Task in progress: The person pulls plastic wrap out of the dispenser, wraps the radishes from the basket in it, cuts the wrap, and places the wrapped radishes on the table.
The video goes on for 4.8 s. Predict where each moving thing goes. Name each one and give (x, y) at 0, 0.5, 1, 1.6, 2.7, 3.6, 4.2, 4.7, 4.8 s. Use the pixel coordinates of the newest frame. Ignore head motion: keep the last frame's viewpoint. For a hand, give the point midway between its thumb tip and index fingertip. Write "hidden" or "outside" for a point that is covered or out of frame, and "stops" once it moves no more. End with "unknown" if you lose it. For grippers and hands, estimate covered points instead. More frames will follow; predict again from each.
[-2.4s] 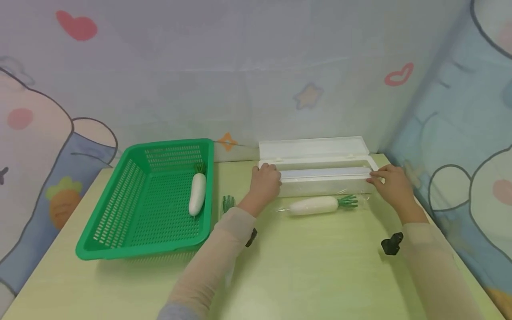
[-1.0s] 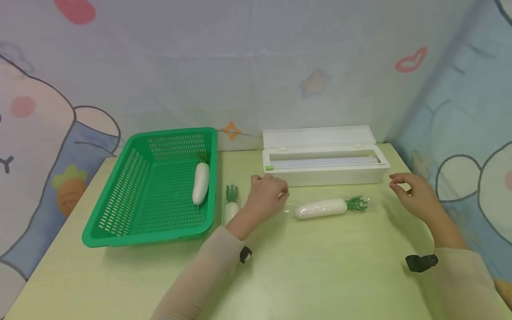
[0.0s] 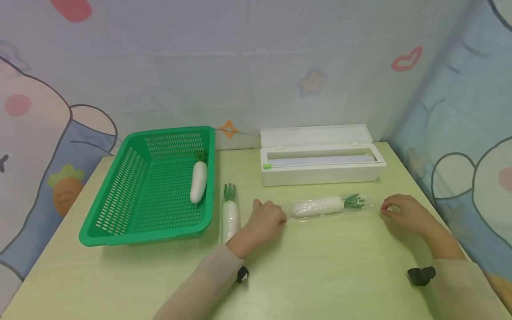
white toy radish with green leaves: (325, 206) (326, 208) (326, 209) (326, 208) (303, 235) (268, 228) (247, 224) stops
left hand: (276, 220) (273, 219) (284, 211) (278, 209) (289, 184) (252, 268) (237, 261) (241, 264) (242, 262)
right hand: (373, 209) (367, 206) (362, 199) (359, 209) (308, 293) (280, 187) (249, 184) stops

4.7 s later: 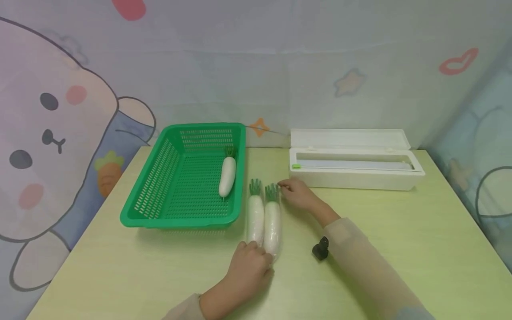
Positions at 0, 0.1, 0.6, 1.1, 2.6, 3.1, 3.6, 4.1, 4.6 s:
white toy radish with green leaves: (272, 222) (273, 222) (282, 234) stops
clear plastic wrap sheet: hidden hidden hidden hidden (356, 162) (360, 161) (358, 157) (360, 153) (363, 150)
left hand: (265, 260) (266, 258) (305, 182) (316, 148) (302, 156) (305, 149) (306, 141) (307, 135) (308, 129)
right hand: (277, 184) (279, 183) (326, 162) (388, 141) (402, 157) (406, 152) (408, 144) (413, 136) (419, 131)

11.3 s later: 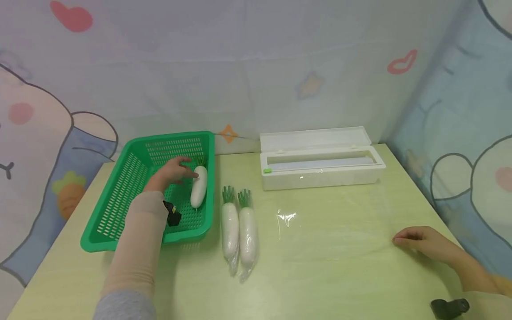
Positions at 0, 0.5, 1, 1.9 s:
white toy radish with green leaves: (199, 184) (199, 184) (197, 183) (221, 139)
left hand: (197, 166) (202, 174) (199, 172) (221, 133)

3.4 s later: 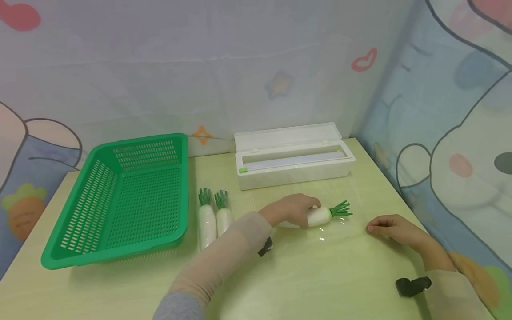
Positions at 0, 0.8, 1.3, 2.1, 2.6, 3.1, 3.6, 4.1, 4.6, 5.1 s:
white toy radish with green leaves: (318, 216) (317, 219) (313, 216) (310, 216) (310, 216) (310, 216) (310, 216) (311, 216) (309, 212) (305, 199)
clear plastic wrap sheet: (324, 201) (314, 199) (313, 201) (308, 202) (308, 202) (308, 200) (308, 201) (306, 201) (304, 199) (304, 189)
left hand: (308, 213) (307, 217) (286, 220) (263, 230) (262, 217) (259, 219) (260, 212) (295, 223) (291, 217) (283, 201)
right hand: (358, 225) (361, 223) (362, 223) (363, 217) (355, 200) (346, 198) (356, 196) (331, 210) (317, 210) (308, 197)

